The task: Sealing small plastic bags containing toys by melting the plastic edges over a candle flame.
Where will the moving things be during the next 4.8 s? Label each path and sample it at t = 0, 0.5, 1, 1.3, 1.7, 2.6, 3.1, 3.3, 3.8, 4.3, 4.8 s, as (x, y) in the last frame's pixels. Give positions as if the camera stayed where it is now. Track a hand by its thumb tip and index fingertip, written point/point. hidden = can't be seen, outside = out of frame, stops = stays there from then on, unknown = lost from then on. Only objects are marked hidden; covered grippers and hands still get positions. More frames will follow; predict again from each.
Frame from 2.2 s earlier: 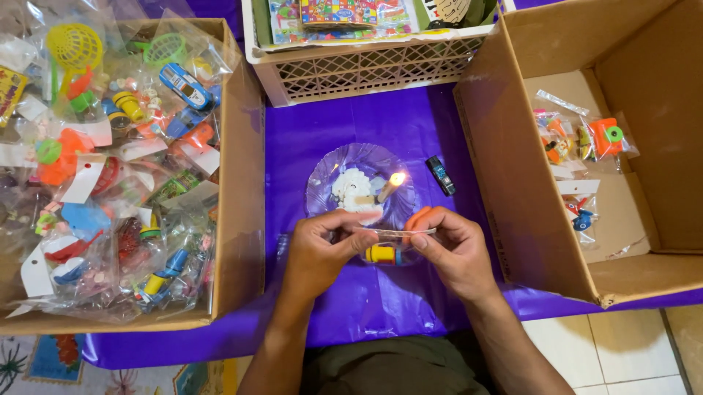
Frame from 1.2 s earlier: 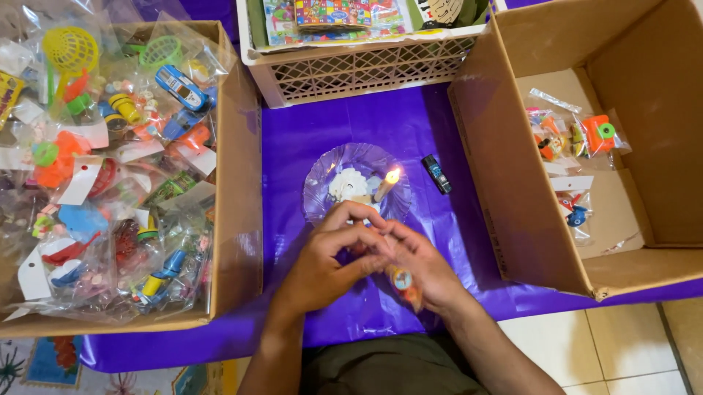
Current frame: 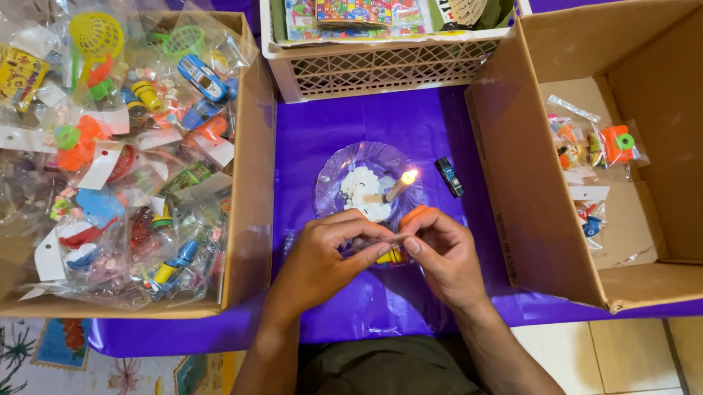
clear bag with yellow, red and blue toys: (392, 253) (397, 248) (388, 232) (391, 226) (383, 219) (377, 216) (387, 213) (395, 211) (416, 207) (428, 210) (436, 218)
left hand: (389, 247)/(394, 241) (387, 245)/(384, 218) (361, 215)/(367, 210) (358, 210)/(360, 203) (348, 199)/(350, 198) (340, 197)/(342, 197) (351, 194)/(352, 193) (359, 190)/(360, 189) (382, 185)/(383, 184) (399, 185)/(394, 184) (414, 184)/(400, 187)
right hand: (402, 240)/(403, 239) (422, 223)/(421, 222) (427, 214)/(422, 211) (427, 205)/(424, 203) (419, 195)/(418, 196) (407, 190)/(409, 194) (416, 184)/(415, 188) (425, 183)/(424, 187) (452, 181)/(448, 186) (467, 191)/(462, 194) (478, 205)/(473, 208)

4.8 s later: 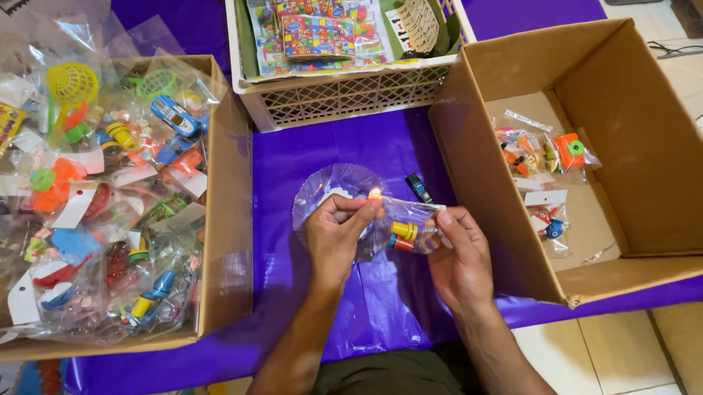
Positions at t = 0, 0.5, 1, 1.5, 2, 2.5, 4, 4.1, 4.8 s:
clear bag with yellow, red and blue toys: (404, 229) (398, 233) (374, 240) (361, 256) (358, 262) (357, 266) (370, 335) (369, 338) (356, 355)
left hand: (380, 199)/(369, 203) (372, 206)/(360, 204) (343, 217)/(344, 214) (331, 235)/(334, 233) (329, 241)/(330, 232) (329, 246)/(329, 238) (374, 327)/(373, 314) (374, 333)/(373, 320) (358, 340)/(356, 330)
right hand: (442, 214)/(438, 217) (434, 216)/(431, 220) (406, 217)/(404, 218) (392, 234)/(391, 232) (387, 238)/(386, 240) (387, 246)/(386, 242) (372, 293)/(368, 287) (369, 297)/(366, 290) (407, 308)/(375, 297)

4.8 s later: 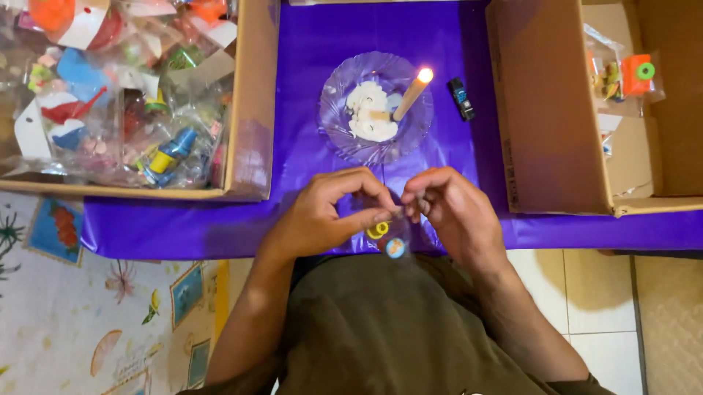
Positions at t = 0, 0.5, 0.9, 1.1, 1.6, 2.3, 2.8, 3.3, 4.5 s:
clear bag with yellow, red and blue toys: (387, 235) (390, 218) (391, 210) (395, 196) (385, 165) (389, 141) (389, 127) (384, 124) (384, 120)
left hand: (393, 218)/(392, 208) (396, 210)/(396, 200) (393, 200)/(396, 182) (383, 182)/(384, 171) (371, 141)/(374, 135) (398, 115)/(398, 105) (373, 105)/(374, 94) (365, 99)/(369, 102) (351, 92)/(353, 97)
right hand: (449, 193)/(410, 186) (405, 199)/(406, 190) (412, 189)/(416, 189) (425, 173)/(427, 174) (421, 140)/(422, 139) (424, 113)/(422, 118) (433, 105)/(430, 112) (430, 103)/(428, 108) (423, 86)/(427, 98)

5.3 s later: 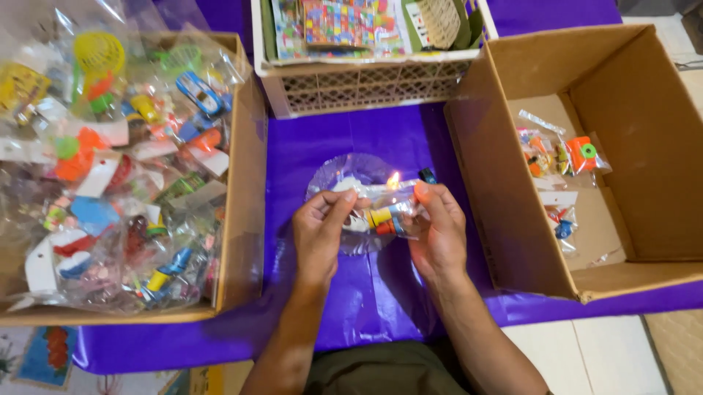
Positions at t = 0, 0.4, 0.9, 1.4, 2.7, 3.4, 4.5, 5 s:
clear bag with yellow, red and blue toys: (383, 214) (399, 213) (413, 217) (421, 221) (360, 221) (367, 252) (392, 274) (394, 272)
left hand: (354, 193)/(357, 196) (371, 189)/(374, 196) (383, 192)/(385, 196) (397, 193)/(396, 198) (328, 203)/(331, 203) (345, 232)/(349, 226) (394, 254)/(394, 253) (401, 262)/(401, 248)
right hand: (419, 187)/(420, 197) (435, 188)/(436, 199) (451, 193)/(449, 205) (461, 201)/(460, 211) (395, 191)/(396, 203) (389, 238)/(391, 238) (396, 263)/(402, 263) (415, 256)/(414, 258)

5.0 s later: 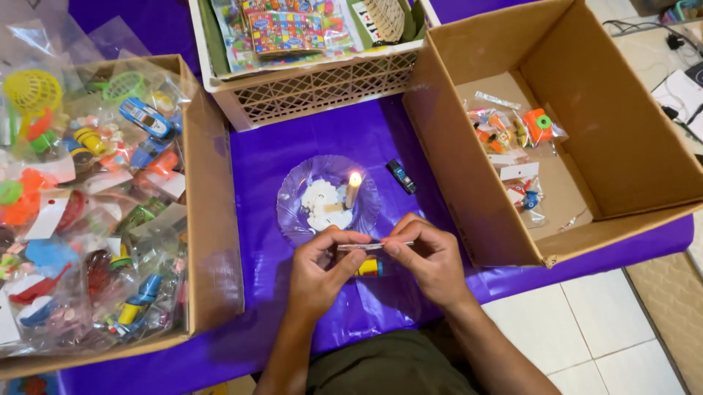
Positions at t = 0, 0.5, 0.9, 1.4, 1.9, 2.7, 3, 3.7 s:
clear bag with yellow, red and blue toys: (367, 263) (395, 257) (401, 256) (495, 217) hidden hidden hidden hidden
clear bag with blue toy car: (146, 117) (146, 117) (146, 117) (146, 117) (146, 117) (146, 117) (146, 117) (137, 206)
left hand: (371, 252)/(371, 239) (399, 281)/(388, 232) (394, 269)/(387, 250) (382, 267)/(383, 241) (352, 257)/(361, 246) (2, 326)/(14, 315) (10, 315)/(10, 304) (67, 348)/(51, 300)
right hand: (385, 244)/(386, 246) (393, 264)/(395, 251) (401, 280)/(399, 248) (494, 251)/(510, 207) (542, 168)/(583, 122) (189, 286)/(180, 284) (139, 128)/(123, 97) (153, 177)/(168, 175)

